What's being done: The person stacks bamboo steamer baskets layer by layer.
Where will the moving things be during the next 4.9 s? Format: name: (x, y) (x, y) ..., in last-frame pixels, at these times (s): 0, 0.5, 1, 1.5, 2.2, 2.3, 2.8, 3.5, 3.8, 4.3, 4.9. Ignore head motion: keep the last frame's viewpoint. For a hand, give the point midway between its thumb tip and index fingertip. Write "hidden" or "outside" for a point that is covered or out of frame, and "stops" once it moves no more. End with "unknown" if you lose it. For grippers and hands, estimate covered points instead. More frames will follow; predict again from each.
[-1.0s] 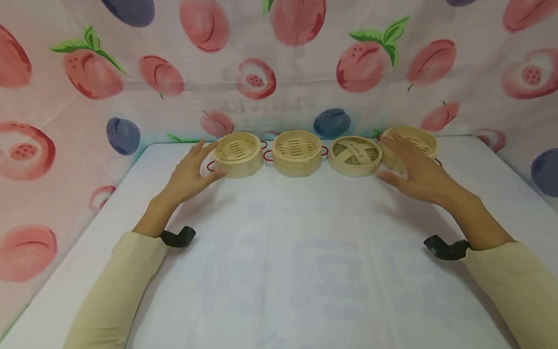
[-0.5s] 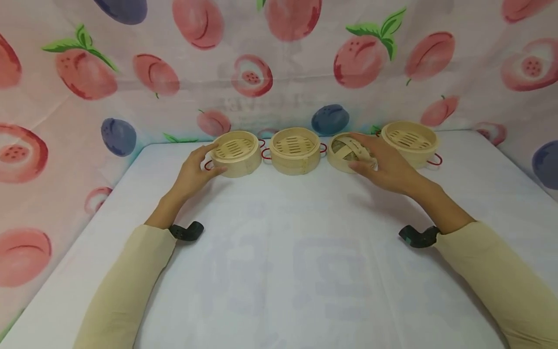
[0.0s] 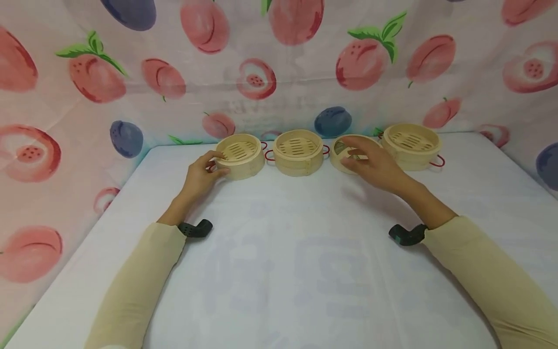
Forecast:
bamboo steamer basket with red handles: (240, 156) (235, 160) (236, 154) (255, 157) (278, 171) (282, 174) (299, 186) (321, 192) (332, 194) (334, 192) (336, 191)
left hand: (228, 163) (223, 166) (220, 161) (233, 161) (252, 176) (256, 178) (274, 190) (296, 196) (308, 198) (311, 191) (311, 190)
right hand: (341, 151) (319, 150) (295, 147) (294, 146) (307, 162) (311, 165) (327, 179) (348, 189) (358, 192) (361, 191) (362, 190)

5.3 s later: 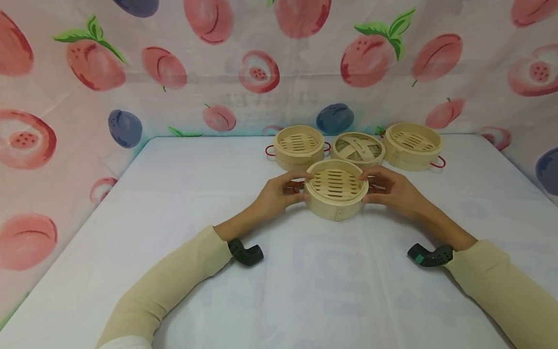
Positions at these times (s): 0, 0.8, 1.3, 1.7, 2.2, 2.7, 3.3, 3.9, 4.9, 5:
bamboo steamer basket with red handles: (299, 147) (299, 147) (299, 147) (305, 147) (303, 149) (302, 149) (303, 148) (311, 135) (331, 143) (334, 144)
left hand: (312, 186) (279, 147) (281, 153) (281, 156) (281, 158) (279, 158) (279, 155) (281, 144) (294, 153) (294, 154)

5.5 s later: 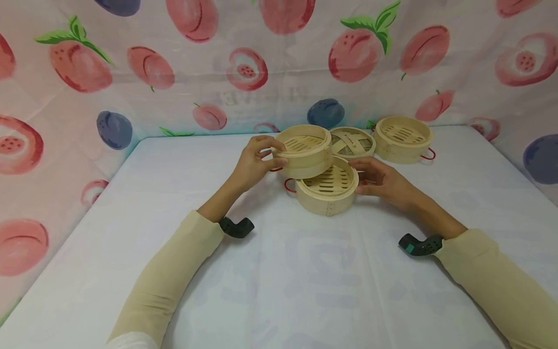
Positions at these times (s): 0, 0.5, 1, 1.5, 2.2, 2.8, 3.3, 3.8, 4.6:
bamboo steamer basket with red handles: (303, 151) (311, 156) (315, 159) (320, 160) (325, 163) (326, 164) (327, 164) (328, 165) (329, 169)
left hand: (287, 156) (295, 161) (298, 165) (303, 169) (307, 173) (308, 174) (310, 175) (311, 175) (304, 169)

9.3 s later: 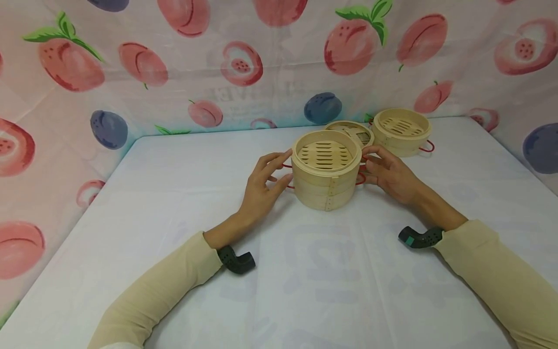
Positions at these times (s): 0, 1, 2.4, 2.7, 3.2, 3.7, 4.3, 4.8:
left hand: (292, 165) (292, 165) (295, 171) (295, 171) (297, 170) stops
right hand: (364, 159) (364, 160) (366, 160) (366, 161) (371, 159) (432, 126) (422, 131) (418, 139)

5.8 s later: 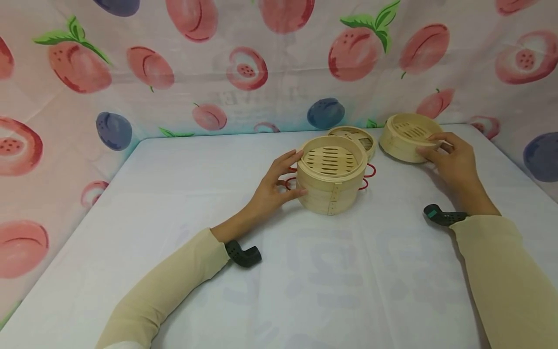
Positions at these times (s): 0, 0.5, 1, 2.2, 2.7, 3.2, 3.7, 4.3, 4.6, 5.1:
bamboo steamer basket with red handles: (412, 138) (416, 125) (414, 112) (380, 114) (364, 125) (357, 129) (350, 136) (345, 140) (343, 143) (341, 144)
right hand: (422, 141) (429, 132) (431, 118) (403, 120) (388, 129) (382, 134) (378, 140) (374, 145) (371, 147) (368, 150)

